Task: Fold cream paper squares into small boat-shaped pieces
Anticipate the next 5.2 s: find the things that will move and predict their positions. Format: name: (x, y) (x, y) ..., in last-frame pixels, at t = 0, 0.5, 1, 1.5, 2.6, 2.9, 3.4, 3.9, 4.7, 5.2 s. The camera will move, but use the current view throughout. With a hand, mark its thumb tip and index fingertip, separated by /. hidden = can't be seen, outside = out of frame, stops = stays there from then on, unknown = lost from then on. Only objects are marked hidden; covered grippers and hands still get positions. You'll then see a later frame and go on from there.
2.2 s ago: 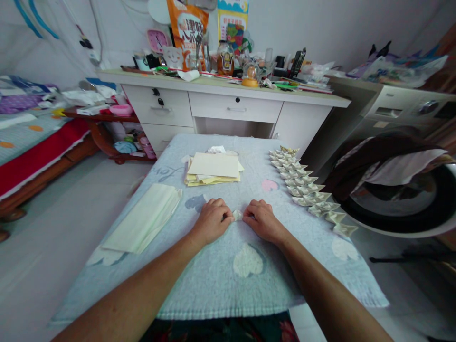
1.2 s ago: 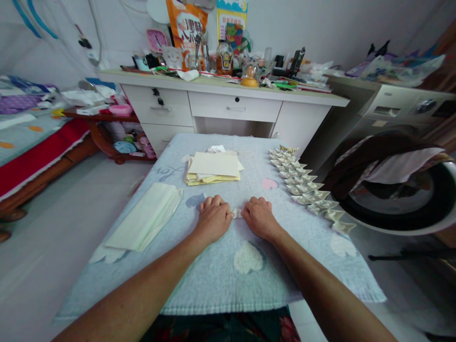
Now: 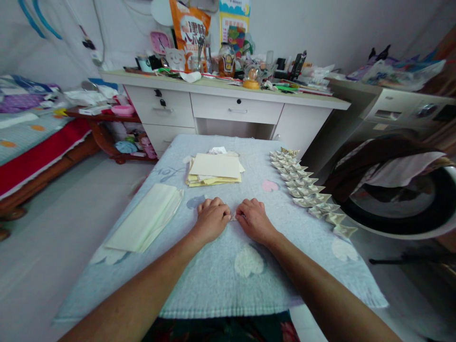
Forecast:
left hand: (230, 216)/(229, 219) (232, 217)/(228, 218) (232, 218)/(231, 216) (231, 218)/(232, 216) (236, 221)/(241, 220) (236, 220)/(240, 220) (237, 220)/(241, 219) (236, 219)/(237, 222) (236, 219)/(240, 217) (235, 217)/(239, 212)
right hand: (237, 216)/(238, 217) (236, 216)/(238, 216) (243, 216)/(245, 209) (247, 219)/(247, 219) (249, 215)/(247, 217) (249, 214)/(247, 216) (243, 213)/(246, 214) (240, 217)/(245, 213) (243, 220)/(242, 212) (240, 218)/(240, 211)

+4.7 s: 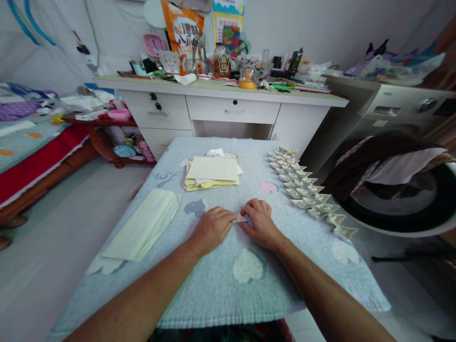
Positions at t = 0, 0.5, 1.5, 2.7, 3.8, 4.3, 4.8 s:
left hand: (235, 223)/(239, 220) (233, 221)/(237, 216) (235, 222)/(238, 213) (234, 219)/(230, 201) (239, 227)/(234, 230) stops
right hand: (242, 223)/(241, 215) (238, 222)/(238, 215) (237, 222)/(240, 222) (242, 223)/(236, 216) (237, 219)/(238, 224) stops

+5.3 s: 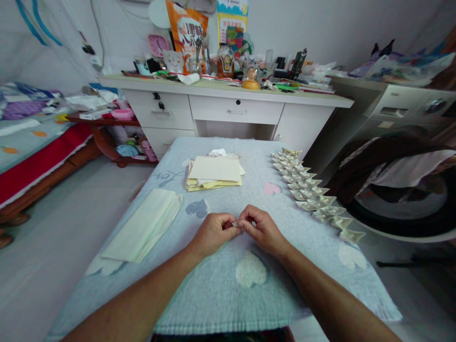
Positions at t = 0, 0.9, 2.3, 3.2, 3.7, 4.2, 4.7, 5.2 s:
left hand: (242, 229)/(234, 235) (237, 222)/(241, 221) (237, 228)/(238, 230) (237, 225)/(237, 229) (236, 224)/(234, 228) (235, 223)/(234, 228) (235, 223)/(233, 227) (234, 220)/(232, 223)

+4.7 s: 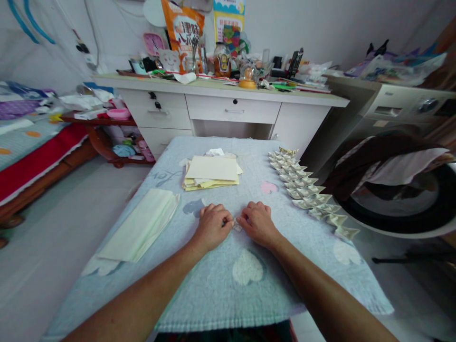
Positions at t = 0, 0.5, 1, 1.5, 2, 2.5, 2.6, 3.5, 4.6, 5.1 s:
left hand: (232, 222)/(230, 226) (231, 219)/(229, 222) (233, 222)/(231, 222) (233, 223)/(234, 221) (234, 223)/(239, 220) (234, 223)/(241, 223) (234, 223)/(241, 222) (235, 222)/(235, 218) (236, 223)/(235, 227) (237, 221)/(232, 229)
right hand: (237, 218)/(243, 222) (237, 219)/(243, 222) (237, 220)/(243, 217) (245, 220)/(244, 219) (241, 219)/(243, 221) (240, 221)/(244, 221) (240, 221)/(244, 221) (245, 219)/(244, 219) (237, 225)/(240, 224) (236, 222)/(240, 231)

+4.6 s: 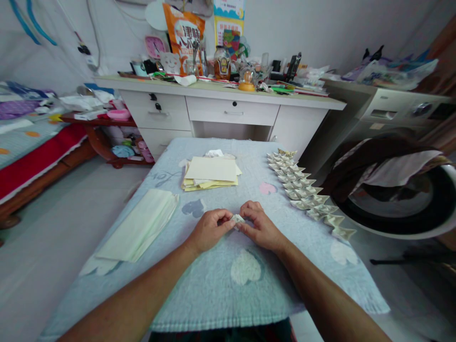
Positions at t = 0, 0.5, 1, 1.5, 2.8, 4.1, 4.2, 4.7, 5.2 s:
left hand: (235, 223)/(233, 227) (235, 221)/(231, 229) (236, 220)/(233, 225) (234, 218)/(230, 224) (235, 219)/(231, 217) (232, 230)/(233, 234) stops

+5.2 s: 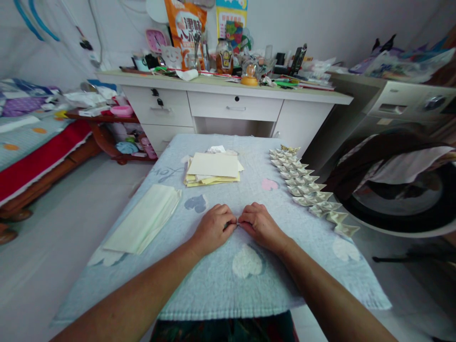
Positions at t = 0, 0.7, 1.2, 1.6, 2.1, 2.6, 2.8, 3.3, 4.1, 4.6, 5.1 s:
left hand: (235, 225)/(236, 227) (235, 224)/(234, 227) (234, 221)/(233, 225) (234, 220)/(232, 224) (234, 222)/(234, 217) (235, 224)/(236, 221) (234, 224)/(236, 222) (234, 218)/(240, 210) (238, 219)/(237, 218) (238, 219)/(236, 218) (238, 220)/(234, 222)
right hand: (240, 224)/(238, 226) (241, 221)/(240, 224) (242, 220)/(241, 222) (241, 219)/(242, 220) (241, 220)/(240, 216) (240, 224)/(239, 221) (239, 224)/(238, 221) (240, 219)/(238, 219) (238, 219)/(237, 220) stops

